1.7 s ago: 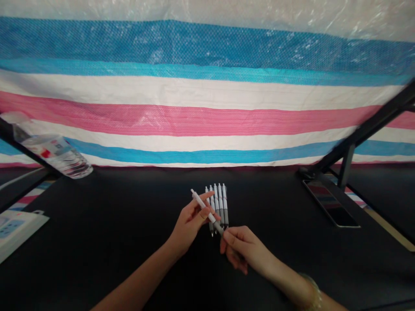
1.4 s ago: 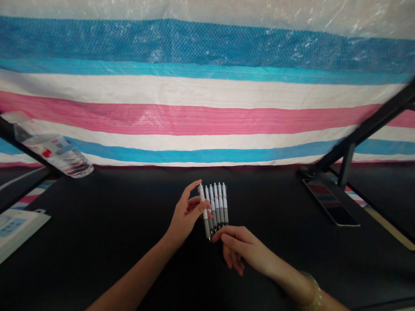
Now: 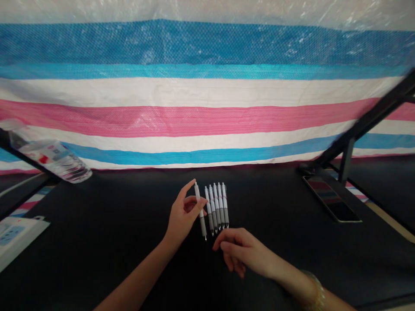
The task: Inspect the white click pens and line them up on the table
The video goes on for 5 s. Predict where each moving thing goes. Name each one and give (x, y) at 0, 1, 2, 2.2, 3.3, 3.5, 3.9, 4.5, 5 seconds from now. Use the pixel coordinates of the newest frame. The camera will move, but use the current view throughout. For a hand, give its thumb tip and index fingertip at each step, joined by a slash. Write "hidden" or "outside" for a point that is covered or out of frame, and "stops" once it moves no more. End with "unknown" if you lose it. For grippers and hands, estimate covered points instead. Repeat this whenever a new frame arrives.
white click pen with grey grip: (200, 210) (209, 211) stops
left hand: (206, 200)/(195, 181) (201, 210)/(210, 205) (204, 209)/(208, 211) (204, 209)/(208, 211) (205, 209)/(208, 211) (205, 209)/(208, 211) (205, 210)/(209, 211) (199, 211)/(207, 214) (195, 213)/(205, 216)
right hand: (217, 245)/(215, 253) (239, 210)/(235, 210) (247, 191)/(249, 191) (246, 192)/(249, 189) (247, 193)/(251, 187) unknown

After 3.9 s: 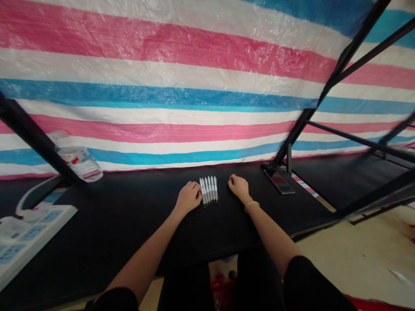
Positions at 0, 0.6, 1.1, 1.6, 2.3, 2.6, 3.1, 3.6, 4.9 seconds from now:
white click pen with grey grip: (202, 193) (202, 193) (202, 193) (201, 193) (199, 196) (200, 196) (201, 193) (197, 186) (199, 192)
left hand: (198, 193)/(201, 193) (194, 194)/(200, 195) (192, 195)/(199, 196) (193, 192)/(201, 190) (195, 193)/(203, 192) (196, 194)/(203, 194) (198, 191)/(204, 191) (193, 185)/(199, 185) (200, 183)/(202, 184)
right hand: (228, 182)/(230, 179) (228, 182)/(231, 180) (230, 183)/(228, 185) (222, 189)/(219, 191) (220, 187)/(219, 190) (221, 188)/(219, 190) (217, 189)/(215, 192) (212, 195)/(212, 200) (199, 201)/(193, 211)

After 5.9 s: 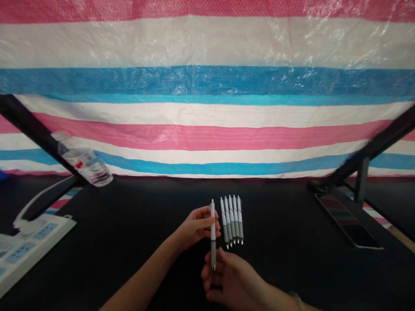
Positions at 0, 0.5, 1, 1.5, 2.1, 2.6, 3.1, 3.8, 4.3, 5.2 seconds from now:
white click pen with grey grip: (213, 234) (214, 233) (214, 233) (212, 228) (207, 223) (213, 234) (212, 232) stops
left hand: (217, 219)/(217, 218) (218, 218)/(217, 217) (217, 218)/(218, 217) (214, 211)/(213, 210) (205, 201)/(205, 201) (218, 221)/(214, 220) (214, 219)/(213, 218) (213, 220)/(212, 218) (213, 220)/(212, 218) (215, 213)/(212, 198)
right hand: (216, 255)/(209, 263) (220, 249)/(209, 261) (219, 252)/(207, 264) (214, 260)/(210, 267) (212, 269)/(212, 274) (213, 262)/(214, 265) (216, 253)/(206, 264) (217, 250)/(205, 263) (214, 258)/(212, 266) (227, 283)/(203, 261)

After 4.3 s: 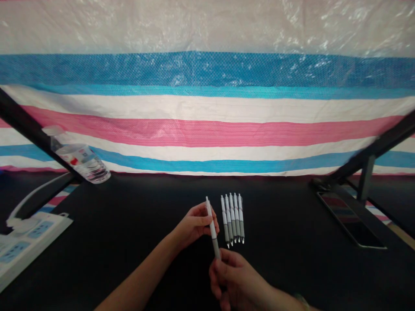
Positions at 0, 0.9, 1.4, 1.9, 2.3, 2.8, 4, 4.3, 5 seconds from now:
white click pen with grey grip: (213, 231) (213, 229) (211, 224) (211, 223) (209, 217) (210, 223) (218, 218) stops
white click pen with grey grip: (225, 220) (225, 220) (225, 220) (225, 220) (225, 220) (225, 220) (252, 214) (241, 216) (219, 231)
left hand: (214, 219)/(213, 217) (216, 212)/(213, 196) (213, 207)/(208, 191) (212, 205)/(206, 190) (213, 206)/(205, 187) (217, 215)/(221, 217) (216, 219)/(224, 219) (219, 214)/(221, 205) (217, 214)/(218, 216)
right hand: (216, 259)/(212, 266) (228, 285)/(203, 261) (218, 285)/(207, 279) (210, 290)/(213, 296) outside (229, 250)/(218, 250) (267, 221)/(270, 220) (256, 227)/(258, 230) (224, 256)/(222, 274)

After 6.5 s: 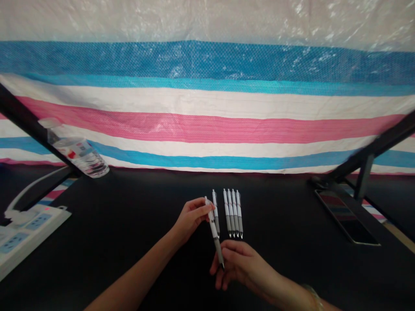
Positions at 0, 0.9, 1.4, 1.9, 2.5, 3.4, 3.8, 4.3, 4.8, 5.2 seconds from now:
white click pen with grey grip: (214, 232) (214, 231) (210, 226) (206, 221) (216, 231) (214, 229) stops
left hand: (214, 207)/(214, 210) (214, 207)/(215, 210) (207, 199)/(207, 201) (199, 193)/(199, 195) (215, 210)/(214, 213) (212, 209)/(213, 212) stops
right hand: (219, 252)/(218, 259) (218, 259)/(217, 260) (217, 272)/(222, 265) (217, 278)/(222, 269) (218, 266)/(225, 260) (221, 253)/(219, 256) (218, 262)/(220, 260) (221, 253)/(218, 263) (222, 251)/(215, 259) (221, 253)/(219, 269)

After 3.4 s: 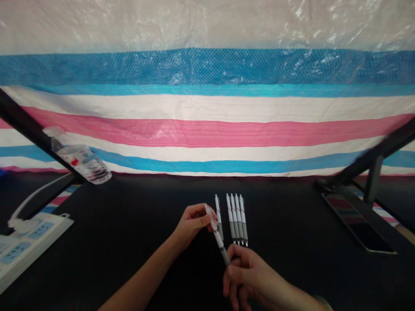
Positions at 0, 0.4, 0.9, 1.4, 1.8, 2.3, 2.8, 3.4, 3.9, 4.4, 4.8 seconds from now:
white click pen with grey grip: (218, 237) (218, 237) (217, 235) (217, 234) (218, 234) (216, 230) (214, 231) (213, 230) (212, 228) (216, 220) (216, 220)
left hand: (215, 216)/(216, 219) (215, 216)/(215, 219) (214, 213)/(215, 217) (215, 213)/(215, 216) (215, 214)/(216, 218) (220, 216)/(218, 198) (218, 212)/(210, 199) (216, 210)/(208, 198) (214, 208)/(208, 196) (215, 211)/(210, 193) (219, 221)/(225, 214)
right hand: (225, 263)/(224, 266) (223, 274)/(225, 271) (226, 263)/(222, 274) (227, 261)/(220, 269) (225, 263)/(224, 281) (227, 274)/(215, 266) (230, 279)/(215, 263) (230, 278)/(215, 263) (229, 279)/(214, 265) (227, 282)/(216, 282) (237, 257)/(222, 246)

